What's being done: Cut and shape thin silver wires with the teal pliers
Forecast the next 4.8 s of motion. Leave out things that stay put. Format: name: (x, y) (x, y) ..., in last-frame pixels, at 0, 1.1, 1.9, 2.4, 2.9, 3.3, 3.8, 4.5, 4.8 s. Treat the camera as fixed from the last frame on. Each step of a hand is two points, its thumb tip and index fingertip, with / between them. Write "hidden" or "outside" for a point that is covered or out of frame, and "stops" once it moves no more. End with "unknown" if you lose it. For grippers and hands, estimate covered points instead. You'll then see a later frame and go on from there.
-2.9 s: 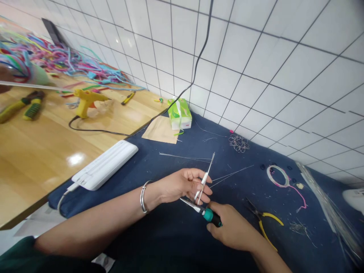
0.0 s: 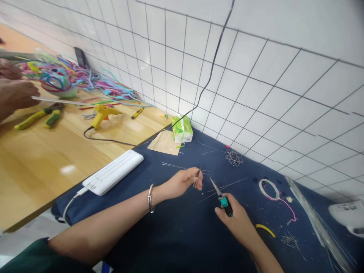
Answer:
teal-handled pliers: (224, 200) (220, 204) (221, 203) (227, 207) (231, 215) (230, 215) (231, 215) (233, 215) (236, 217)
bundle of short silver wires: (198, 174) (194, 175) (199, 179) (210, 188) (190, 174) (191, 175) (190, 174) (209, 185) (216, 196)
left hand: (200, 177)/(203, 183) (196, 178)/(197, 180) (200, 185)/(199, 187) (210, 202)/(213, 197) (191, 180)/(191, 181) (190, 179)/(191, 180) (189, 177)/(190, 178) (206, 194)/(205, 198) (212, 210)/(212, 214)
right hand: (219, 208)/(221, 199) (220, 214)/(220, 206) (220, 211)/(220, 203) (224, 215)/(224, 208) (228, 224)/(227, 213) (227, 225)/(227, 213) (227, 225)/(227, 212) (229, 224)/(229, 210) (232, 226)/(231, 214)

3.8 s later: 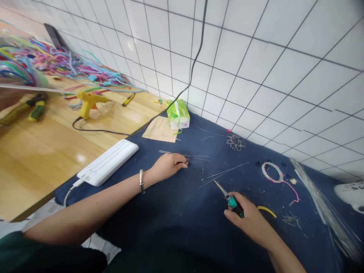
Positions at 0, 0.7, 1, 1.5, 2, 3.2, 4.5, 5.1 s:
teal-handled pliers: (231, 201) (233, 200) (236, 203) (233, 204) (231, 205) (226, 207) stops
bundle of short silver wires: (187, 162) (207, 172) (215, 183) (215, 190) (215, 196) (213, 202) stops
left hand: (187, 165)/(188, 166) (205, 181)/(204, 185) (211, 197)/(211, 201) (209, 207)/(208, 210) (208, 213)/(208, 215) (209, 220)/(209, 222) (208, 219)/(209, 221) (207, 218)/(206, 220)
right hand: (227, 211)/(227, 198) (229, 210)/(230, 196) (232, 212)/(232, 200) (229, 215)/(229, 208) (227, 218)/(227, 209) (224, 219)/(224, 215) (225, 217)/(224, 212) (223, 216)/(225, 214)

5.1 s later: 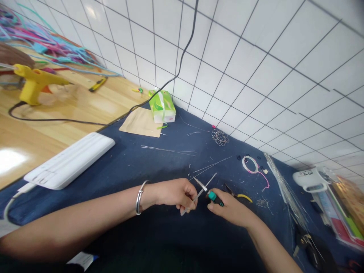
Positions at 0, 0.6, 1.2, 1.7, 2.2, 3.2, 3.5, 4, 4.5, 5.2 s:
teal-handled pliers: (211, 195) (209, 194) (209, 196) (209, 193) (209, 195) (208, 199) (207, 199) (207, 202) (207, 197) (207, 195)
bundle of short silver wires: (200, 193) (199, 192) (200, 192) (199, 189) (198, 192) (197, 195) (196, 194) (194, 194) (195, 190) (194, 189)
left hand: (195, 209)/(194, 211) (191, 205)/(191, 209) (193, 205)/(191, 209) (194, 203)/(192, 206) (192, 205)/(191, 208) (190, 209)/(189, 213) (191, 208)/(189, 212) (188, 204)/(186, 208) (190, 200)/(188, 204) (190, 200)/(188, 203)
right hand: (210, 206)/(211, 203) (209, 205)/(213, 201) (214, 207)/(211, 198) (215, 205)/(213, 198) (212, 214)/(207, 206) (205, 212)/(207, 207) (209, 209)/(209, 207) (211, 211)/(206, 203) (213, 207)/(209, 202) (210, 211)/(205, 204)

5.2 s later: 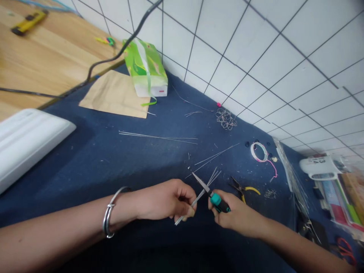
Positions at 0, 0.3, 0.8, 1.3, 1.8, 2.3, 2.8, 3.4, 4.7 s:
teal-handled pliers: (214, 198) (217, 200) (221, 200) (218, 201) (218, 201) (218, 196) (217, 199) (216, 198) (216, 208)
bundle of short silver wires: (199, 196) (200, 198) (201, 196) (201, 197) (201, 198) (201, 197) (201, 197) (199, 199) (199, 211)
left hand: (195, 214)/(191, 219) (195, 215)/(193, 220) (196, 215)/(193, 219) (197, 217)/(194, 222) (197, 217)/(195, 221) (197, 217)/(195, 220) (196, 217)/(195, 220) (197, 215)/(196, 218) (194, 228)/(191, 233)
right hand: (220, 220)/(213, 210) (222, 227)/(212, 211) (228, 228)/(214, 207) (223, 226)/(216, 212) (221, 225)/(211, 214) (221, 217)/(213, 207) (218, 218)/(211, 210) (212, 210)/(215, 207) (221, 220)/(215, 212)

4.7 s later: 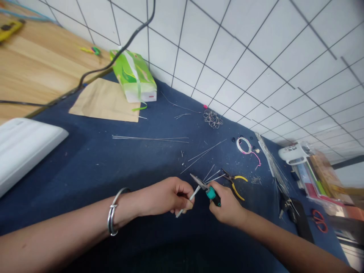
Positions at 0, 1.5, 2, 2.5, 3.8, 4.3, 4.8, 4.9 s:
teal-handled pliers: (210, 193) (290, 203) (290, 199) (295, 200) (269, 191) (270, 191) (273, 194) (275, 195)
bundle of short silver wires: (195, 193) (192, 196) (193, 197) hidden (152, 135) (127, 123) (177, 143) (190, 149)
left hand: (191, 206)/(190, 211) (198, 199)/(193, 202) (197, 198)/(196, 200) unknown
right hand: (215, 202)/(209, 196) (272, 207)/(266, 200) (273, 200)/(265, 196) (285, 204)/(273, 196) (261, 192)/(253, 190) (261, 194)/(252, 190) (265, 197)/(256, 190) (265, 198)/(257, 190)

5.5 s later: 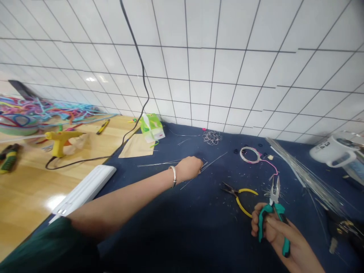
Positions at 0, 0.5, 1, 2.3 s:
teal-handled pliers: (272, 209) (280, 213) (266, 221) (189, 227)
pair of long silver wires: (207, 165) (211, 164) (208, 169) (173, 167)
left hand: (199, 171)/(197, 172) (203, 171)/(202, 171) (200, 172)/(200, 173) (174, 174)/(176, 176)
right hand: (269, 216)/(259, 207) (272, 221)/(261, 209) (256, 227)/(253, 213) (173, 166)/(171, 167)

